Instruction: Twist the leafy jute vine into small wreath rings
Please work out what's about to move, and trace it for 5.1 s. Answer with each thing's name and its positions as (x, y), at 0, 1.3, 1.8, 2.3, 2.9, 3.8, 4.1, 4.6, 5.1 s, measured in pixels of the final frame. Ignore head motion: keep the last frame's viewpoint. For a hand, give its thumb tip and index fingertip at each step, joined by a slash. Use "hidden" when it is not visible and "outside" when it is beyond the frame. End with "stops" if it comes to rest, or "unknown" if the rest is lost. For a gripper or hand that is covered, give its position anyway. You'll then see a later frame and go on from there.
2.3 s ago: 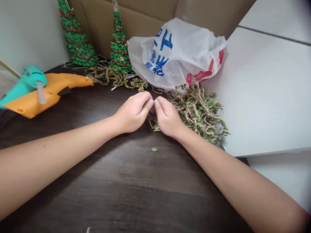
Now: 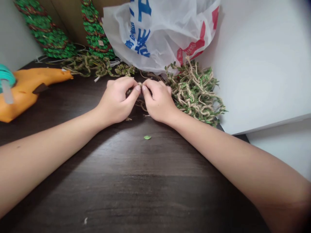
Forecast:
leafy jute vine with looped end: (141, 89) (144, 81) (141, 87) (137, 88) (142, 78) (143, 87) (141, 98) (144, 81) (141, 84)
left hand: (141, 87)/(137, 96) (142, 85)/(140, 92) (140, 82)/(139, 92) (135, 85)/(134, 95) (134, 78)/(135, 87) (141, 90)/(137, 101) (140, 88)/(133, 100) (138, 85)/(136, 94) (139, 87)/(139, 87)
right hand: (141, 87)/(142, 95) (150, 76)/(142, 76) (143, 89)/(141, 95) (137, 90)/(141, 101) (149, 74)/(147, 86) (143, 80)/(143, 91) (139, 90)/(141, 100) (151, 76)/(147, 88) (144, 82)/(143, 87)

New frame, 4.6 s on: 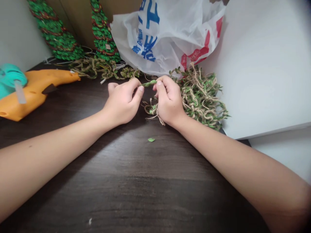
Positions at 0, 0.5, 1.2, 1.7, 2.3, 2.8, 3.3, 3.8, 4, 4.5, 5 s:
leafy jute vine with looped end: (150, 84) (147, 87) (146, 101) (146, 85) (142, 87) (144, 91) (144, 85) (143, 86) (145, 88) (148, 85) (146, 88)
left hand: (144, 88)/(142, 97) (145, 90)/(145, 90) (146, 91)/(139, 100) (141, 86)/(137, 96) (134, 84)/(143, 83) (139, 89)/(147, 88) (138, 86)/(142, 87) (137, 83)/(141, 83) (142, 91)/(143, 95) (147, 90)/(146, 96) (144, 95)/(141, 99)
right hand: (158, 80)/(153, 91) (149, 85)/(149, 90) (145, 95)/(143, 102) (149, 83)/(150, 92) (146, 86)/(147, 95) (144, 88)/(145, 95) (144, 88)/(144, 92) (144, 87)/(145, 96) (147, 84)/(147, 94) (149, 89)/(147, 98) (149, 94)/(148, 102)

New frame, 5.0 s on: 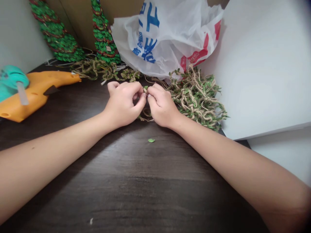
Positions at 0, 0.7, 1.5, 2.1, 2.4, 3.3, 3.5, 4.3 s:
left hand: (144, 96)/(141, 101) (143, 92)/(148, 89) (141, 88)/(141, 96) (140, 82)/(141, 93) (147, 94)/(143, 104) (140, 92)/(139, 99) (144, 95)/(149, 87) (140, 85)/(140, 94)
right hand: (149, 95)/(149, 103) (151, 91)/(145, 93) (149, 86)/(148, 93) (149, 86)/(147, 92) (148, 93)/(146, 99) (152, 89)/(154, 99) (148, 93)/(146, 99) (148, 89)/(148, 96)

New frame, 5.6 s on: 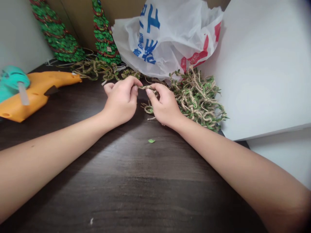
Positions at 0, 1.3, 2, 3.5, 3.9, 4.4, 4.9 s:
left hand: (136, 88)/(142, 87) (143, 95)/(140, 102) (143, 90)/(145, 92) (142, 91)/(143, 97) (140, 93)/(142, 99) (142, 93)/(145, 93) (142, 93)/(145, 95)
right hand: (147, 89)/(146, 91) (148, 93)/(148, 98) (147, 90)/(148, 96) (145, 95)/(149, 102) (151, 91)/(153, 100) (146, 93)/(147, 99) (145, 92)/(146, 98)

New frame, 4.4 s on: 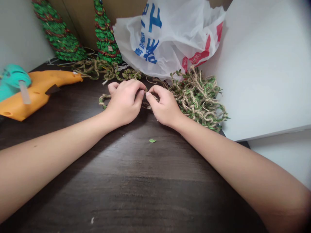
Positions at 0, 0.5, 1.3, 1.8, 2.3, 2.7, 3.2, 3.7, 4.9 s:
leafy jute vine with looped end: (145, 94) (145, 93) (144, 93) (144, 88) (148, 89) (148, 88) (145, 88) (145, 90) (146, 90)
left hand: (143, 92)/(146, 93) (143, 93)/(146, 94) (141, 92)/(148, 92) (141, 88)/(143, 91) (148, 92)/(148, 97) (146, 91)/(146, 96) (146, 92)/(144, 102) (141, 92)/(139, 100) (145, 92)/(144, 100)
right hand: (147, 93)/(149, 99) (147, 92)/(148, 98) (148, 92)/(146, 96) (149, 90)/(149, 96) (150, 94)/(145, 100) (152, 90)/(149, 88) (148, 91)/(144, 94) (157, 87)/(158, 97) (148, 93)/(149, 101)

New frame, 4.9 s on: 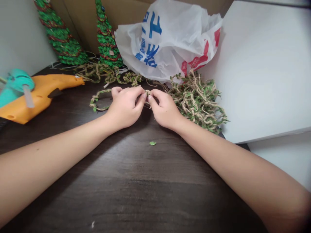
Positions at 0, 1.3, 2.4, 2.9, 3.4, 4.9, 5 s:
leafy jute vine with looped end: (147, 93) (113, 99) (116, 102) (116, 103) (116, 103) (111, 99) (110, 98)
tangled leafy jute vine strand: (133, 79) (133, 79) (133, 79) (126, 81) outside hidden hidden
left hand: (145, 95)/(144, 103) (145, 108)/(152, 101) (147, 111)/(156, 110) (149, 111)/(153, 111) (149, 111)/(152, 114) (149, 98)/(151, 100) (148, 97)/(151, 97)
right hand: (148, 96)/(149, 103) (161, 84)/(159, 88) unknown

